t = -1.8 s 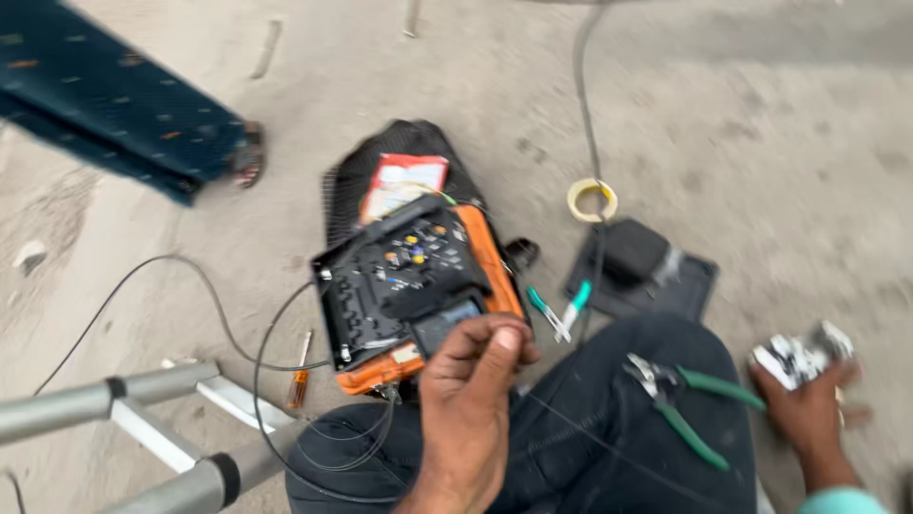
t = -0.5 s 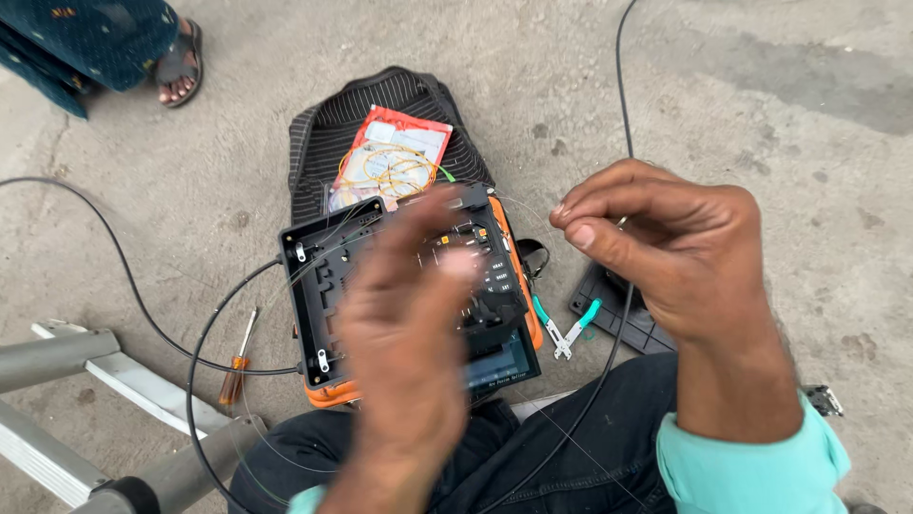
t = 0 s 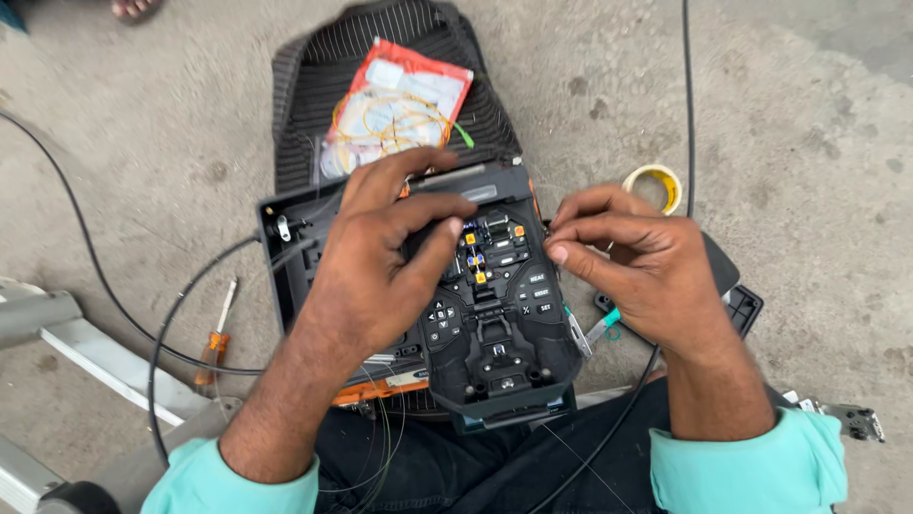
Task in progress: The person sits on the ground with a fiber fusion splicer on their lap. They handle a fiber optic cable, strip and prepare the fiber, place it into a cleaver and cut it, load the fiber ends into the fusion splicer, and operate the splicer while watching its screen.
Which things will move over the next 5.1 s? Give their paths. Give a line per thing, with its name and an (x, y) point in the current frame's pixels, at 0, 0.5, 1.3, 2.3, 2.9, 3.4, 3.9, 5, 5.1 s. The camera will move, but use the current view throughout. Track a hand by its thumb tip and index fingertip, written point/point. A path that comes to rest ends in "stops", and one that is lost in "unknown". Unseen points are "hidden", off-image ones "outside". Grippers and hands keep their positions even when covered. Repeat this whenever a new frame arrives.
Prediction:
thin optical fiber strand: (542, 233) (528, 232) (536, 229) (546, 221) (547, 214) hidden hidden hidden hidden
black fusion splicer wind cover: (502, 374) (502, 374) (502, 374) (534, 338) (482, 236) (480, 221) stops
left hand: (448, 231)/(464, 207) (474, 225)/(480, 204) (484, 221)/(487, 204) (523, 398)/(545, 370) (473, 205)/(467, 169) outside outside outside outside
right hand: (557, 256)/(555, 239) (549, 250)/(543, 235) (553, 244)/(548, 226) (563, 235)/(559, 222) (561, 227)/(561, 215) (685, 306)/(680, 273) unknown

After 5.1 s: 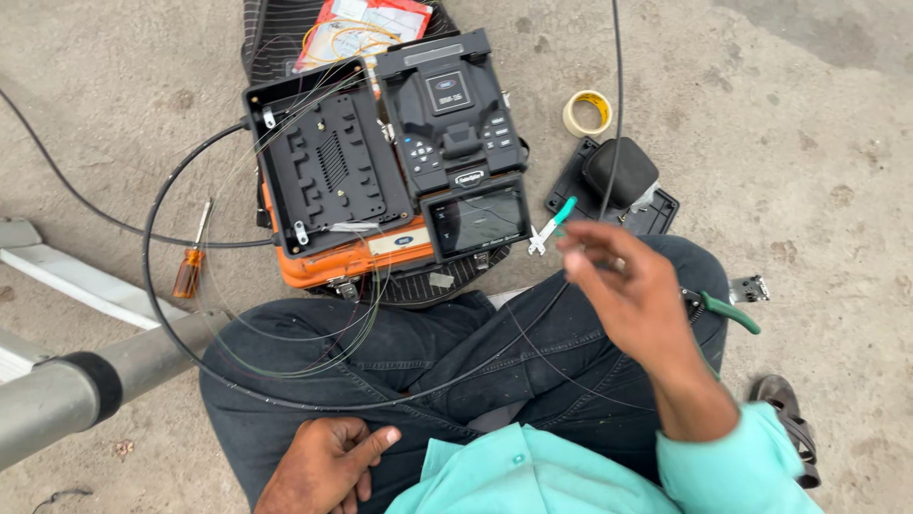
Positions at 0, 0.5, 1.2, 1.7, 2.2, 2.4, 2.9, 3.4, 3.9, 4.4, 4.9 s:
right hand: (568, 264)/(564, 234) (533, 215)/(518, 194) (511, 240)/(507, 197) (508, 239)/(505, 197) (506, 240)/(504, 197) (507, 237)/(503, 197) (502, 232)/(502, 198) (554, 207)/(519, 191) (550, 206)/(516, 190) stops

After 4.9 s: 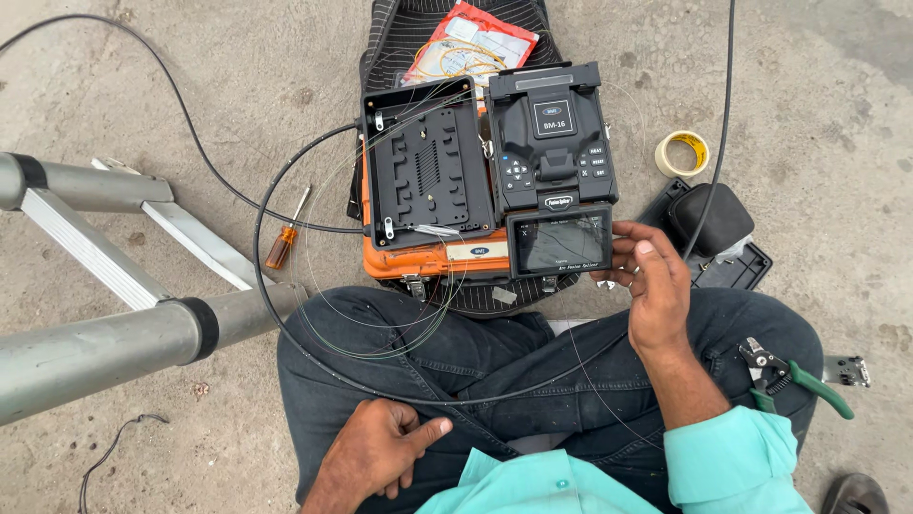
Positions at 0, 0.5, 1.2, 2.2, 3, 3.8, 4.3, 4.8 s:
clear splice protection sleeve: hidden hidden hidden hidden hidden hidden (561, 378) (513, 316)
left hand: (445, 427)/(409, 463) (444, 425)/(408, 461) (445, 424)/(409, 460) (442, 426)/(407, 462) (488, 365)/(499, 339) (540, 473)/(561, 438) (567, 513)/(580, 481) (504, 381)/(529, 393)
right hand: (646, 245)/(614, 228) (642, 245)/(610, 235) (490, 349)/(487, 333) (486, 331)/(475, 327) (553, 391)/(502, 364) (688, 319)/(646, 290) (624, 411)/(563, 435) (548, 460)/(528, 472)

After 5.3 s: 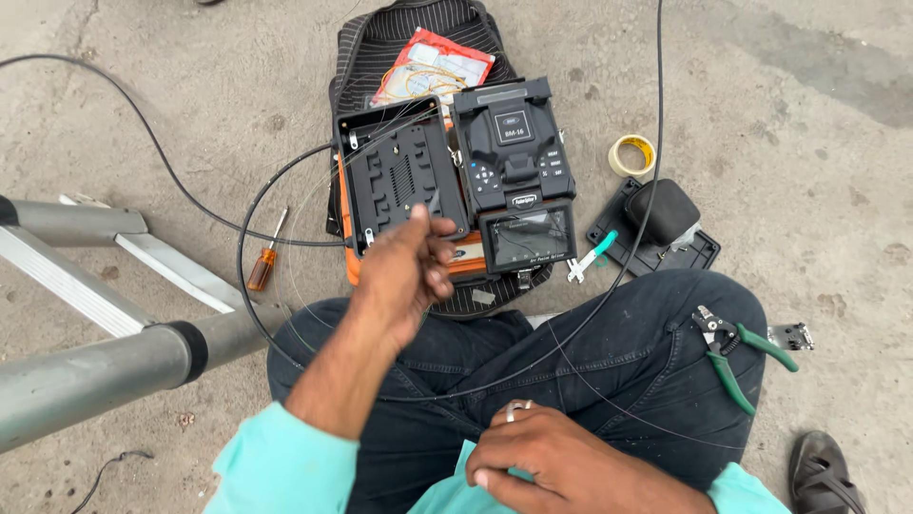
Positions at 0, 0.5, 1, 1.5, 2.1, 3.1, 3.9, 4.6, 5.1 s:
clear splice protection sleeve: (432, 203) (455, 160) (457, 159) (456, 156) (466, 157) (467, 151) (476, 147) (516, 156) (589, 229)
thin optical fiber strand: hidden hidden hidden (455, 156) (469, 155) (472, 149) (484, 147) (493, 160) (534, 233)
black fusion splicer wind cover: (512, 131) (512, 131) (511, 137) (515, 186) (528, 200) stops
left hand: (421, 215)/(446, 233) (438, 163)/(439, 163) (443, 167)/(442, 158) (442, 162)/(444, 152) (450, 165)/(455, 154) (453, 159)/(457, 148) (457, 156)/(462, 142) (472, 174)/(471, 165) (462, 251)/(460, 238)
right hand: (482, 483)/(486, 486) (471, 449)/(474, 429) (513, 174)/(509, 96) (535, 224)/(526, 166) (537, 159)/(532, 142) (528, 138)/(520, 118) (530, 164)/(522, 117) (538, 160)/(552, 149) (607, 230)/(623, 216)

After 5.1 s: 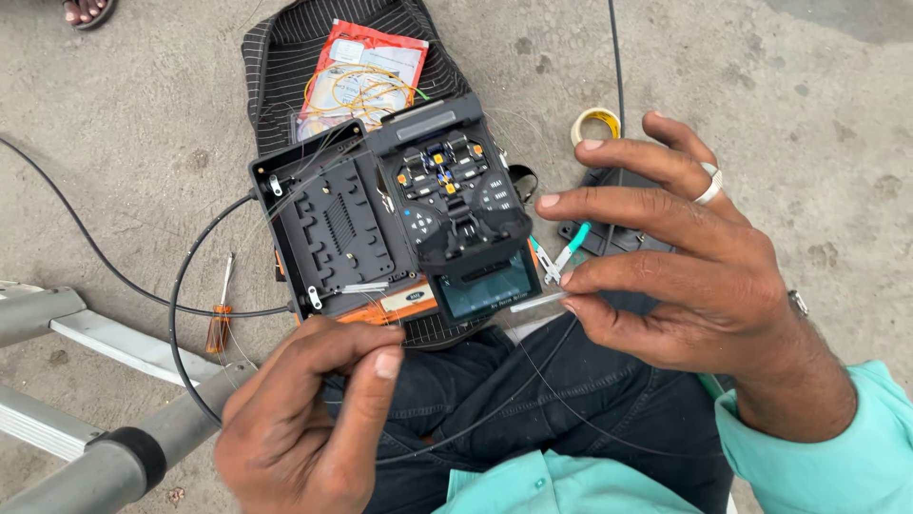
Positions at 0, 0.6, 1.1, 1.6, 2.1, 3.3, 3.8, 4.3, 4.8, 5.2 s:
clear splice protection sleeve: (538, 301) (555, 389) (569, 409) (558, 416) (561, 415) (543, 419) (549, 404) (496, 134) (490, 80) (480, 130)
thin optical fiber strand: (471, 317) (513, 399) (520, 424) (520, 431) (520, 431) (543, 419) (549, 404) (452, 150) (444, 95) (443, 146)
left hand: (388, 350)/(382, 337) (497, 456)/(467, 384) (487, 441)/(480, 434) (499, 446)/(490, 437) (494, 447)/(485, 438) (503, 436)/(496, 427) (503, 420)/(489, 412) (388, 172)/(379, 123) (389, 173)/(391, 133) (375, 137)/(372, 116)
right hand: (560, 297)/(576, 285) (578, 385)/(599, 375) (589, 408)/(609, 398) (579, 414)/(601, 406) (579, 415)/(601, 406) (569, 424)/(585, 407) (584, 396)/(592, 363) (550, 133)/(553, 119) (532, 81)/(532, 66) (515, 117)/(506, 104)

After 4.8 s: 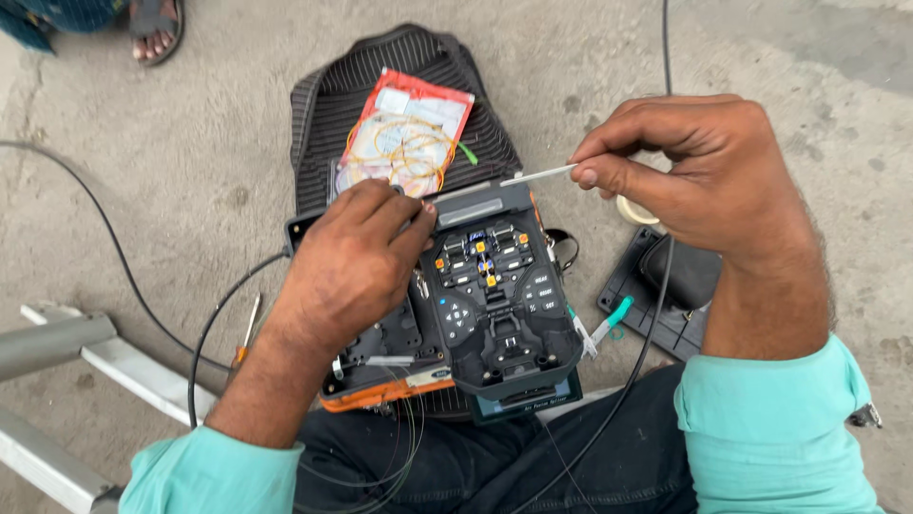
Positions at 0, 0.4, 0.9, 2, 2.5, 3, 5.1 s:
clear splice protection sleeve: (538, 174) (521, 211) (530, 186) (518, 143) (493, 189) (478, 206) hidden
thin optical fiber strand: (488, 186) (482, 224) (469, 203) (468, 149) (457, 198) (443, 217) (375, 218)
left hand: (424, 252)/(429, 213) (412, 217)/(411, 194) (391, 232)/(392, 235) (387, 222)/(389, 216) (442, 222)/(431, 175) (397, 234)/(398, 233) (311, 290)/(301, 284)
right hand: (583, 180)/(584, 165) (560, 202)/(551, 187) (563, 184)/(560, 175) (552, 154)/(548, 148) (534, 191)/(534, 175) (517, 204)/(519, 196) unknown

